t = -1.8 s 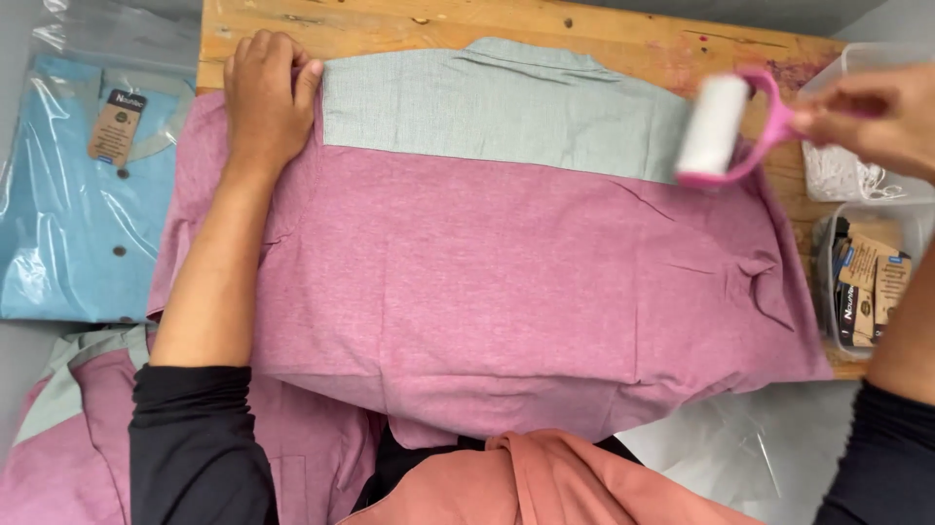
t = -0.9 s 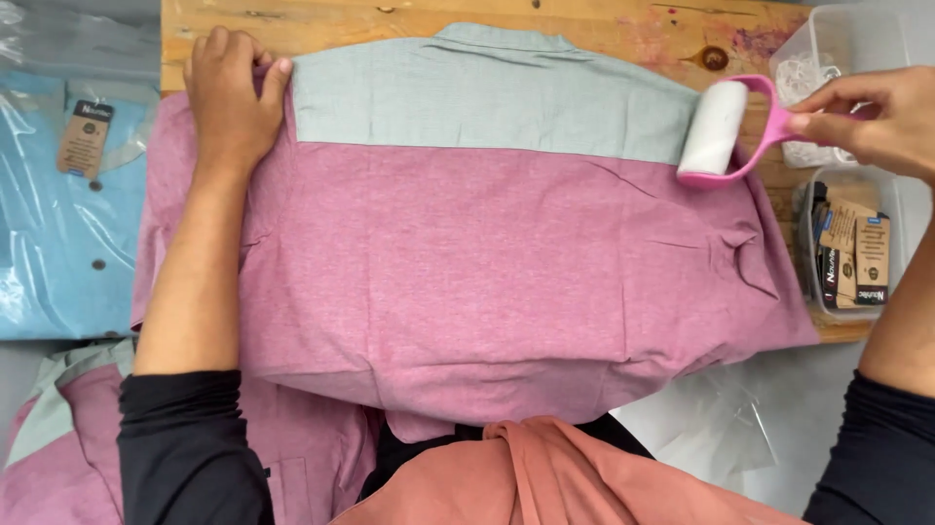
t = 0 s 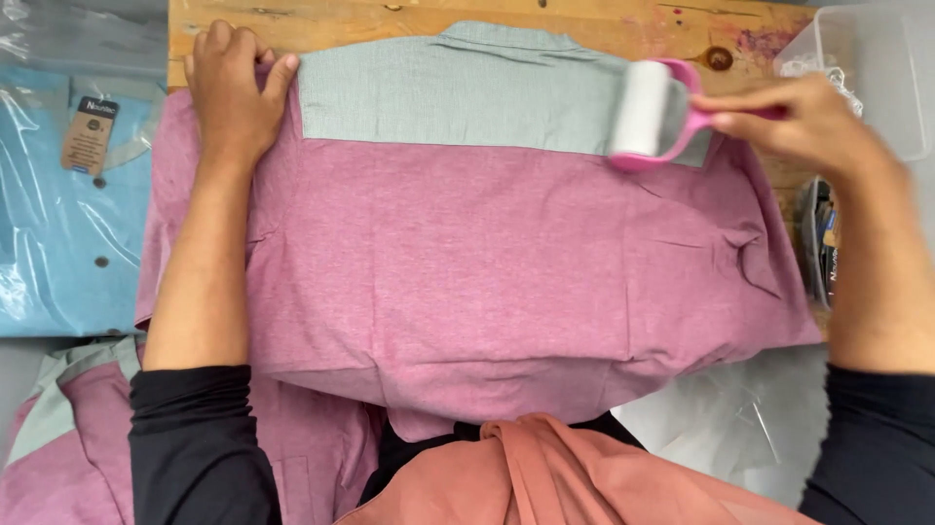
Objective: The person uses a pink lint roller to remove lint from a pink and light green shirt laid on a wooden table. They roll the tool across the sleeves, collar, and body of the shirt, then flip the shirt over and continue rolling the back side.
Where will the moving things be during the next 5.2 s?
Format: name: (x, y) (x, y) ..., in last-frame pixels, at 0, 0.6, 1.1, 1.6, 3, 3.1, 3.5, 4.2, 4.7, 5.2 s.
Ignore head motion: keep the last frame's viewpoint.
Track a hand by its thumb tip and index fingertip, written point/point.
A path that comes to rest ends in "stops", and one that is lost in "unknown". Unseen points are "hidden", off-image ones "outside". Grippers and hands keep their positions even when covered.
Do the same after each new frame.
pink lint roller: (665, 114) (576, 49) (702, 254) (584, 56) (738, 263) (665, 244) (312, 186) (425, 301) (444, 297) (295, 311)
pink and light green shirt: (479, 233) (478, 229) (478, 231) (477, 230) (489, 244) (490, 245) (505, 264) (479, 262) (484, 255) (495, 250)
right hand: (711, 127)/(694, 109) (605, 94)/(600, 46) (728, 312)/(729, 261) (642, 85)/(634, 87) (787, 305)/(775, 268) (717, 291)/(700, 253) (369, 205)/(341, 182) (485, 317)/(449, 295) (505, 315)/(471, 293) (353, 323)/(317, 303)

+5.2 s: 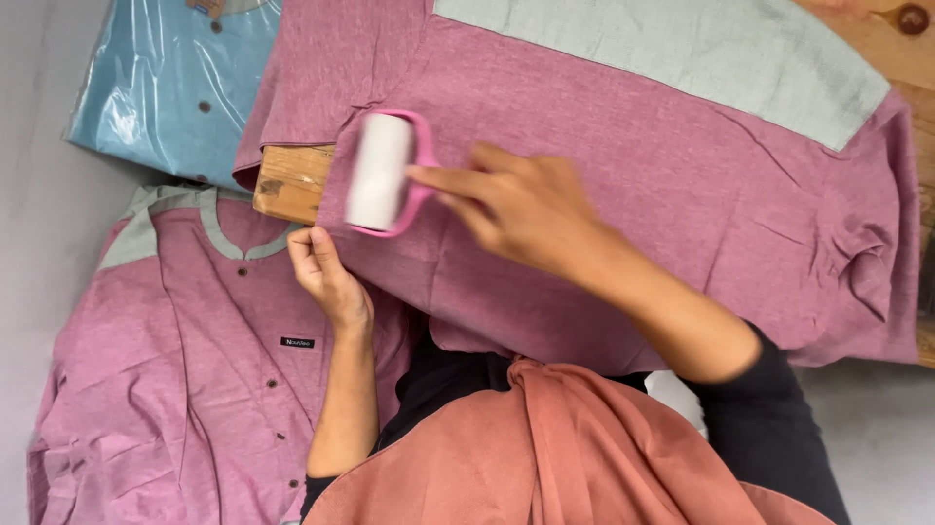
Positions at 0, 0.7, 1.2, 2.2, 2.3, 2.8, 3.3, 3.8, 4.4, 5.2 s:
pink lint roller: (394, 174) (780, 271) (537, 103) (748, 10) (765, 35) outside (784, 58) (796, 126) (834, 199) (829, 60)
pink and light green shirt: (599, 172) (591, 169) (591, 192) (586, 173) stops
left hand: (313, 234)/(324, 248) (332, 191)/(370, 167) outside outside outside outside outside outside outside outside
right hand: (446, 201)/(416, 173) (847, 315)/(822, 270) (584, 136)/(565, 107) (777, 62)/(784, 19) (795, 84)/(803, 45) outside (842, 76)/(833, 49) (833, 174)/(840, 125) (858, 267)/(867, 218) (852, 121)/(870, 70)

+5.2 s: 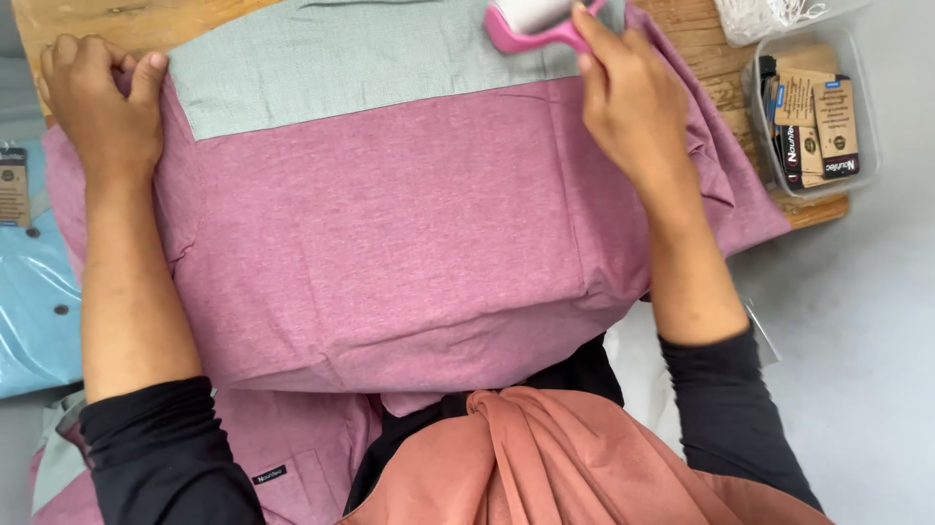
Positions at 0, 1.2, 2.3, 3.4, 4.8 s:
pink lint roller: (544, 20) (616, 170) (529, 198) (857, 119) (835, 117)
pink and light green shirt: (416, 204) (414, 205) (404, 205) (440, 200) (428, 136)
left hand: (160, 56)/(129, 75) (140, 55)/(127, 72) unknown
right hand: (593, 62)/(581, 13) (680, 195)/(647, 160) (593, 221)/(559, 198) (851, 175)/(881, 170) outside

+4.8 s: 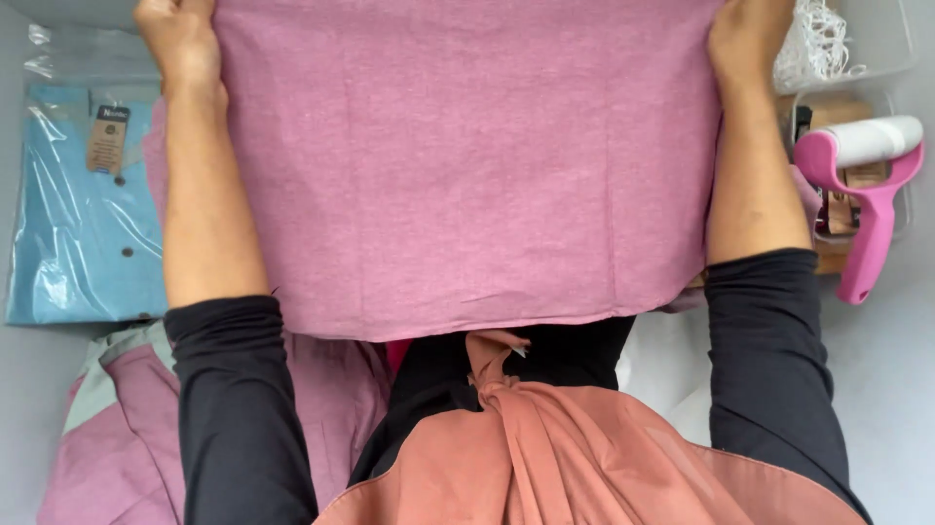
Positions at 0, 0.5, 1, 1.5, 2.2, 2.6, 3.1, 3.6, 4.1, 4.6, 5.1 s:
pink lint roller: (865, 178) (865, 178) (869, 156) (873, 134) outside (618, 1) outside (687, 3) (507, 29) (603, 124) (587, 37)
pink and light green shirt: (475, 153) (478, 148) (479, 148) (483, 150) (495, 151) (484, 146) (486, 146) (485, 140) stops
left hand: outside/(189, 3) outside outside/(218, 8) (208, 12)/(214, 23) outside/(213, 1) outside/(223, 7) outside/(218, 2) outside/(220, 17) outside/(220, 3) outside/(216, 12) outside
right hand: outside/(760, 7) outside unknown

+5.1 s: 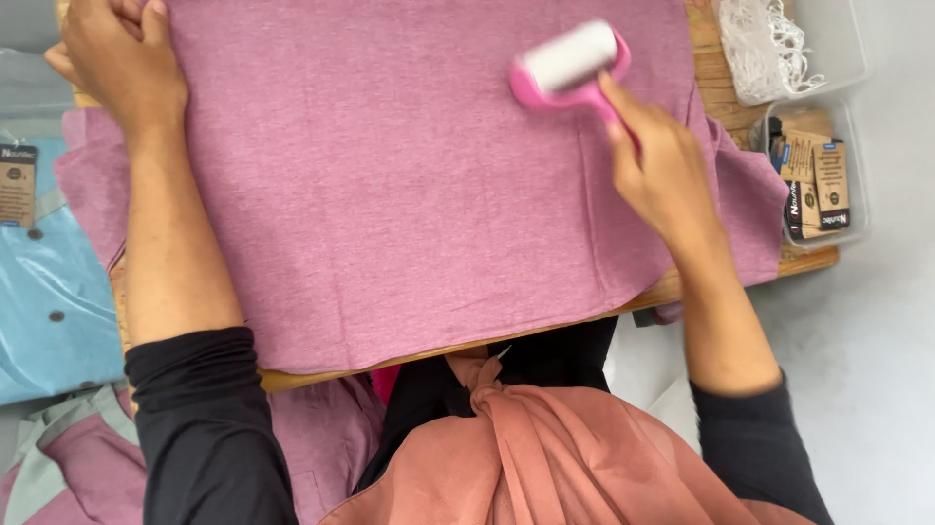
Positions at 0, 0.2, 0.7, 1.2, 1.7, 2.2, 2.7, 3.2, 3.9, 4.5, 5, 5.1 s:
pink lint roller: (576, 73) (656, 213) outside (691, 136) outside (696, 212) (621, 23) (695, 209) (154, 91) (442, 226) (204, 183) (318, 219)
left hand: (155, 10)/(141, 23) (149, 9)/(134, 14) (148, 14)/(132, 24) (139, 11)/(123, 20) (147, 14)/(131, 23) (139, 3)/(127, 17) (143, 8)/(129, 17) (129, 9)/(132, 30) (276, 303)/(236, 280) (202, 304)/(184, 282) (195, 312)/(178, 287) (189, 311)/(174, 285)
right hand: (615, 128)/(602, 81) (697, 267)/(683, 217) (654, 42)/(650, 4) (727, 190)/(714, 146) (601, 27)/outside (739, 268)/(725, 221) (653, 64)/(642, 18) (742, 265)/(724, 216) (233, 86)/(209, 66) (511, 264)/(469, 225) (281, 216)/(231, 180) (398, 259)/(350, 227)

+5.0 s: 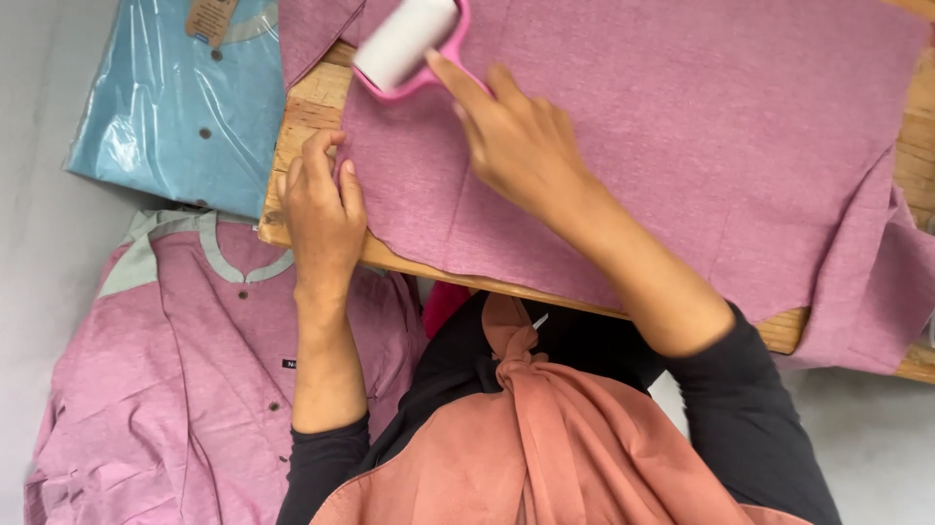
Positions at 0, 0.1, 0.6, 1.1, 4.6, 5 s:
pink lint roller: (416, 51) (497, 126) (477, 190) (607, 237) (786, 240) (821, 55)
pink and light green shirt: (621, 131) (619, 133) (614, 137) (608, 140) hidden (600, 133)
left hand: (346, 169)/(343, 140) (341, 166)/(339, 137) (291, 140)/(309, 122) (343, 159)/(334, 123) unknown
right hand: (462, 111)/(439, 58) (546, 195)/(524, 145) (528, 225)/(495, 197) (674, 276)/(650, 251) (803, 313)/(818, 259) (827, 70)/(818, 69)

